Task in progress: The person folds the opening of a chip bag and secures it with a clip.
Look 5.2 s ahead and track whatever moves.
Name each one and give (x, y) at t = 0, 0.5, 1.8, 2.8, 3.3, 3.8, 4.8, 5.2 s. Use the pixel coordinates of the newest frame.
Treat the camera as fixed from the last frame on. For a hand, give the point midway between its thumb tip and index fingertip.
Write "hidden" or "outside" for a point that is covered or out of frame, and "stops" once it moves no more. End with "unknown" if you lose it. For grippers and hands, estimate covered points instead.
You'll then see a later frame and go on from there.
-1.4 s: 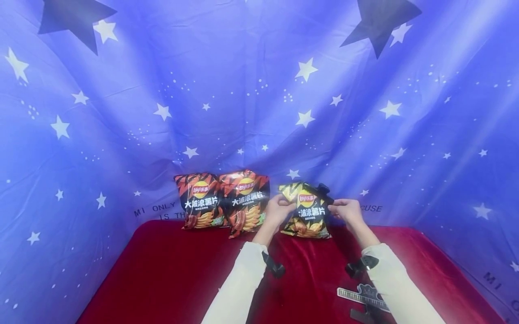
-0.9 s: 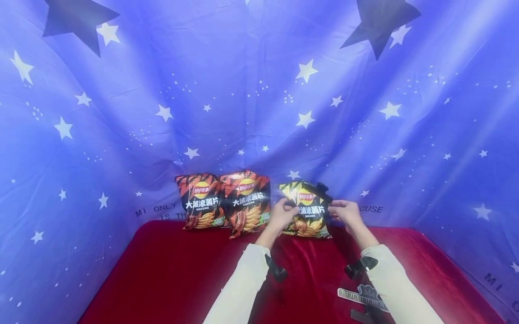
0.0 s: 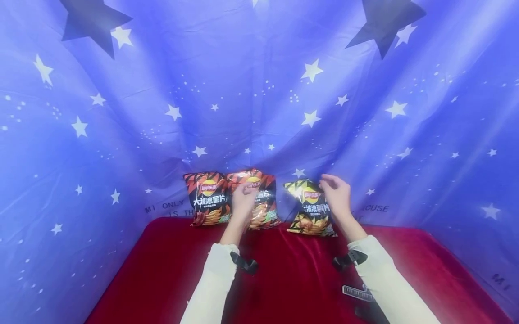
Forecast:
red and black chip bag: (255, 200) (255, 200) (253, 201) (254, 205) (258, 195) (265, 207) (264, 226) (266, 232)
left hand: (262, 187) (240, 195) (240, 205) (240, 203) (240, 193) (244, 202) (238, 225) (242, 230)
right hand: (329, 179) (292, 187) (286, 202) (286, 206) (292, 197) (304, 211) (301, 233) (302, 239)

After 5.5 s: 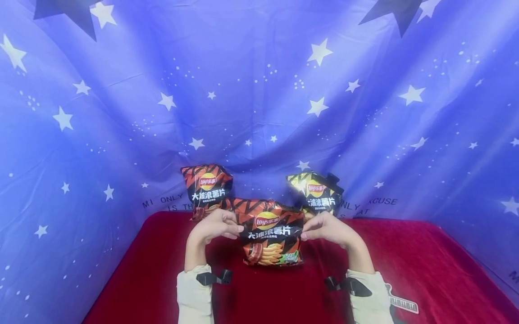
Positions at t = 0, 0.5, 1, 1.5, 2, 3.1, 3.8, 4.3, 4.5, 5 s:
red and black chip bag: (270, 232) (271, 234) (274, 235) (268, 240) stops
left hand: (244, 231) (253, 211) (281, 205) (270, 207) (271, 205) (265, 204) (263, 205) (263, 206) (264, 207) (266, 211)
right hand: (308, 238) (308, 226) (306, 227) (303, 232) (303, 226) (300, 225) (303, 224) (302, 226) stops

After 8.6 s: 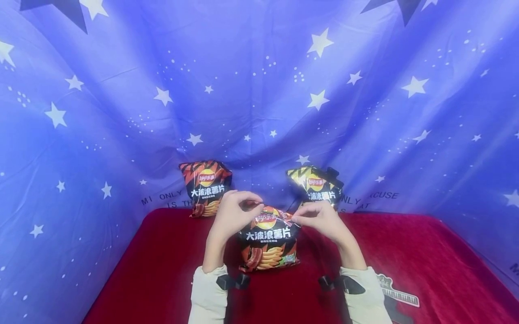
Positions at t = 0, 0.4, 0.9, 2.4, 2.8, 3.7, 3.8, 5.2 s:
long black and white bag clip: (388, 292) (388, 292) (388, 292) (388, 292) (383, 292) (372, 278) (363, 267) (302, 202)
right hand: (299, 219) (299, 220) (299, 219) (383, 275) (391, 281) (380, 270) (371, 259) (317, 195)

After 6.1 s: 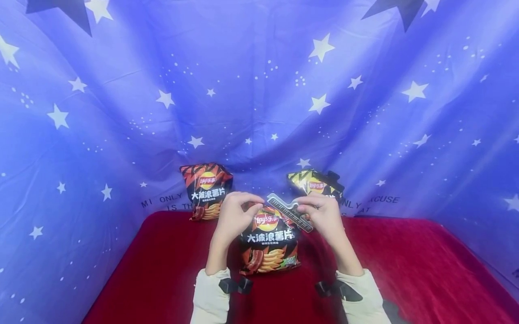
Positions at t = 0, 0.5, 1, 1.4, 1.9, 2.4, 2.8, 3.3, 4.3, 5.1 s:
right hand: (303, 205) (301, 206) (298, 207) (297, 209) (298, 209) (297, 209) (296, 210) (296, 210) (296, 211) (300, 229)

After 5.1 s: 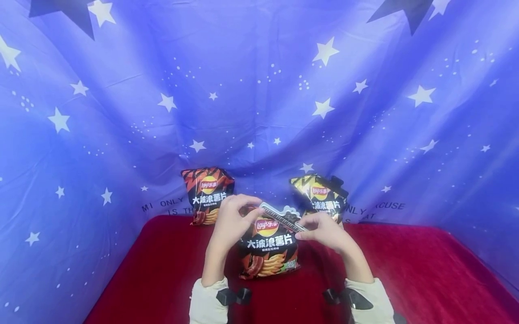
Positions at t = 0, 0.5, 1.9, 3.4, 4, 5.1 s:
red and black chip bag: (269, 244) (270, 243) (270, 245) (271, 207) (275, 203) (278, 206)
long black and white bag clip: (285, 219) (286, 218) (286, 221) (292, 190) stops
left hand: (269, 206) (249, 216) (245, 248) (250, 200) (254, 196) (261, 206)
right hand: (303, 236) (304, 237) (307, 240) (312, 207) (316, 202) (317, 206)

